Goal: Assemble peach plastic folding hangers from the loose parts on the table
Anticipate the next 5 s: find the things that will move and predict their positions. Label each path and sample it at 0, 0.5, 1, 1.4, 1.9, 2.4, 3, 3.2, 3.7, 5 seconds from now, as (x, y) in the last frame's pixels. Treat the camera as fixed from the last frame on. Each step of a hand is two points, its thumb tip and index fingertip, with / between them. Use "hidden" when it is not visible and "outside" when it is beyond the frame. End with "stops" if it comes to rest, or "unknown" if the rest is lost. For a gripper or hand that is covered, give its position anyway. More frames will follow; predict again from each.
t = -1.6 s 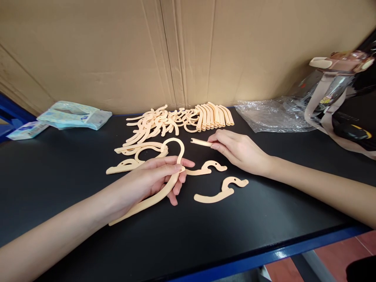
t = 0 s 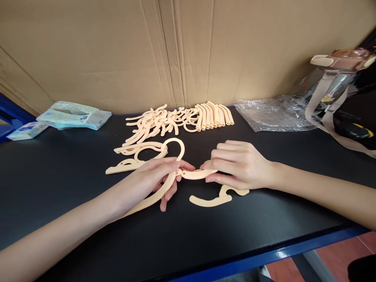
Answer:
peach hanger hook with arm: (170, 179) (169, 181) (169, 183) (169, 184) (170, 187) (170, 188) (171, 183) (171, 184) (174, 180) (173, 191)
left hand: (184, 161)/(195, 172) (184, 162)/(196, 175) (184, 165)/(194, 177) (186, 164)/(194, 179) (189, 168)/(200, 174) (189, 169)/(200, 171) (190, 163)/(202, 171) (190, 162)/(203, 171) (186, 162)/(191, 175) (193, 169)/(201, 163)
right hand: (207, 180)/(208, 170) (207, 179)/(207, 170) (207, 179)/(205, 170) (207, 177)/(204, 169) (207, 176)/(203, 168) (208, 177)/(201, 169) (208, 177)/(201, 167) (207, 177)/(201, 168) (208, 170)/(202, 162) (209, 175)/(204, 167)

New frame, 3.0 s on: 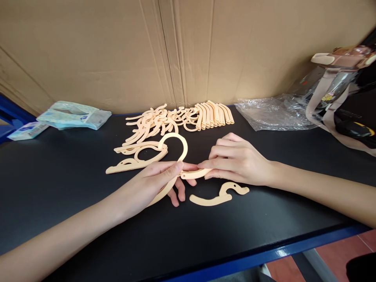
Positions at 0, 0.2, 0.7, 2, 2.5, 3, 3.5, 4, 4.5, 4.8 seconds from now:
peach hanger hook with arm: (171, 183) (171, 184) (174, 179) (173, 191) (173, 189) (176, 181) (176, 183) (176, 186) (186, 188) (197, 189)
peach grooved hanger arm: (203, 172) (203, 173) (204, 167) (205, 172) (205, 173) (204, 169) (203, 171) (204, 171) (192, 145) (193, 147)
left hand: (190, 162)/(202, 171) (190, 161)/(203, 171) (186, 161)/(190, 175) (192, 169)/(201, 163) (192, 170)/(200, 162) (188, 160)/(196, 163) (189, 163)/(198, 166) (195, 168)/(206, 176) (198, 174)/(197, 202) (206, 196)/(204, 199)
right hand: (207, 176)/(200, 167) (207, 177)/(201, 167) (207, 170)/(202, 161) (209, 174)/(204, 166) (208, 174)/(201, 165) (207, 172)/(202, 163) (207, 173)/(202, 163) (206, 176)/(208, 163) (202, 182)/(190, 165) (204, 187)/(199, 167)

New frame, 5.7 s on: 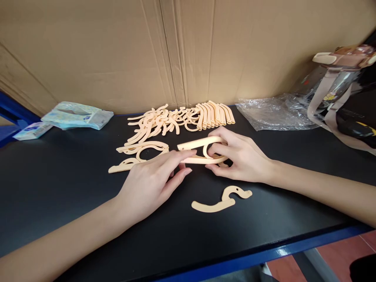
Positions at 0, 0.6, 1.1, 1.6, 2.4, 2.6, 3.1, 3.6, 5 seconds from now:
peach hanger hook with arm: (208, 161) (212, 142) (211, 149) (213, 156) (212, 161) (215, 164) stops
peach grooved hanger arm: (201, 143) (208, 131) (204, 141) (207, 137) (206, 137) (206, 144) (207, 142) (207, 143) (203, 145)
peach curved hanger end clip: (222, 165) (203, 163) (194, 169) (190, 171) (198, 184) (199, 183) (199, 183) (189, 174) (185, 173)
left hand: (188, 170)/(193, 153) (194, 182)/(199, 163) (182, 171)/(193, 163) (178, 167)/(188, 167) (195, 187)/(199, 181) (194, 187)/(199, 182) (194, 185)/(196, 185) (182, 172)/(178, 179) (192, 177)/(186, 174)
right hand: (211, 163)/(215, 159) (212, 148)/(219, 149) (213, 151)/(215, 151) (213, 157)/(212, 156) (213, 148)/(210, 143) (217, 145)/(211, 143) (221, 143)/(215, 149) (220, 141)/(215, 147) (218, 177)/(214, 168)

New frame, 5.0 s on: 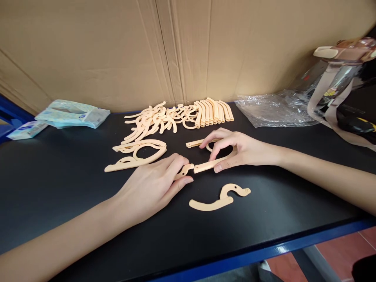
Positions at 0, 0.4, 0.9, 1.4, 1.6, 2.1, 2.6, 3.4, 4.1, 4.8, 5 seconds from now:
peach hanger hook with arm: (214, 163) (213, 167) (210, 170) (211, 170) (211, 171) (210, 172) (211, 173) (216, 172) (215, 180) (210, 168) (205, 166)
peach grooved hanger arm: (201, 143) (198, 146) (196, 148) (196, 148) (195, 148) (195, 150) (195, 150) (200, 145) (201, 140) (204, 142) (204, 145)
peach curved hanger end clip: (183, 172) (183, 173) (180, 177) (180, 177) (181, 179) (185, 183) (185, 186) (199, 162) (205, 174) (202, 162) (194, 156)
left hand: (189, 175)/(184, 173) (185, 174)/(178, 181) (194, 183)/(172, 186) (195, 182)/(174, 186) (194, 181)/(175, 185) (194, 182)/(177, 188) (193, 186)/(178, 189) (174, 174)/(197, 175) (193, 194)/(195, 191) (187, 173)/(188, 173) (190, 176)/(194, 171)
right hand: (216, 175)/(212, 166) (216, 179)/(211, 170) (214, 182)/(209, 174) (214, 183)/(209, 174) (213, 182)/(210, 175) (212, 184)/(209, 177) (212, 186)/(209, 178) (212, 142)/(206, 150) (210, 144)/(205, 152) (212, 137)/(214, 148) (209, 147)/(210, 154)

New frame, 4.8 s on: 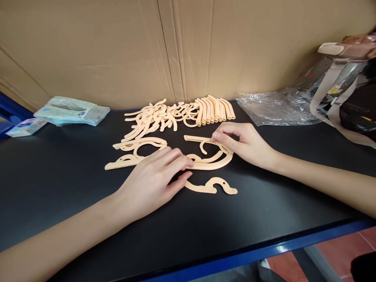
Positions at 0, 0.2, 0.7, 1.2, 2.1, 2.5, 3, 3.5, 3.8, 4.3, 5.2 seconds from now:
peach hanger hook with arm: (211, 166) (206, 164) (196, 170) (192, 172) (183, 164) (184, 159) (181, 155) (182, 149) (178, 149) (173, 150) (169, 151)
peach grooved hanger arm: (206, 140) (205, 143) (205, 151) (213, 159) (214, 171) (209, 172) (202, 172) (207, 169) (204, 171) (205, 173) (208, 176)
peach curved hanger end clip: (203, 160) (195, 154) (194, 154) (192, 150) (188, 145) (194, 145) (192, 143) (191, 144) (188, 146) (185, 148) (184, 148)
peach curved hanger end clip: (209, 187) (209, 187) (209, 187) (209, 187) (209, 187) (209, 187) (211, 192) (234, 175) (245, 167) (241, 165) (237, 158)
left hand: (188, 171)/(189, 171) (191, 174)/(194, 170) (189, 170)/(191, 164) (187, 174)/(200, 167) (178, 170)/(186, 166) (181, 169)/(187, 167) (183, 172)/(193, 159) (188, 176)/(186, 174) (187, 171)/(174, 173) (209, 184)/(222, 163) (212, 178)/(211, 181)
right hand: (213, 135)/(215, 146) (211, 145)/(211, 152) (215, 156)/(211, 160) (218, 153)/(202, 156) (209, 169)/(212, 164) (210, 172)/(207, 164) (211, 180)/(211, 168) unknown

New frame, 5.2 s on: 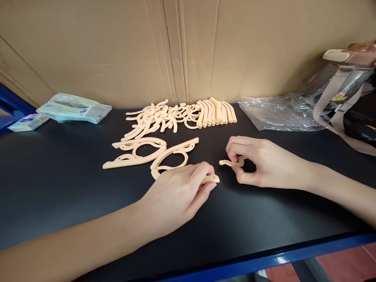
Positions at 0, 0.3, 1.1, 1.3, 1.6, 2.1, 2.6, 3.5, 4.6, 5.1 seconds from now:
peach hanger hook with arm: (168, 153) (169, 153) (168, 152) (169, 151) (169, 152) (171, 152) (174, 150) (184, 161) (190, 162) (197, 169)
peach grooved hanger arm: (207, 179) (210, 182) (208, 182) (207, 181) (208, 182) (205, 187) (210, 193) (222, 198) (214, 186) (226, 178)
peach curved hanger end clip: (183, 150) (185, 149) (183, 146) (183, 145) (184, 146) (186, 146) (188, 143) (191, 134) (198, 139) (204, 146)
peach curved hanger end clip: (237, 163) (235, 160) (233, 173) (232, 175) (232, 182) (232, 188) (248, 194) (260, 171) (225, 168) (214, 169)
left hand: (211, 182)/(209, 184) (212, 184)/(209, 189) (214, 185)/(210, 186) (212, 184)/(215, 178) (211, 184)/(215, 184) (216, 190)/(214, 183) (219, 194)/(214, 180) (197, 163)/(201, 151) (188, 161)/(201, 151) (190, 161)/(206, 152)
right hand: (239, 168)/(242, 168) (235, 165)/(241, 167) (230, 181)/(236, 182) (230, 185)/(234, 182) (230, 190)/(233, 183) (229, 198)/(235, 183) (233, 210)/(242, 184) (234, 211)/(260, 206) (235, 190)/(241, 181) (248, 164)/(242, 176)

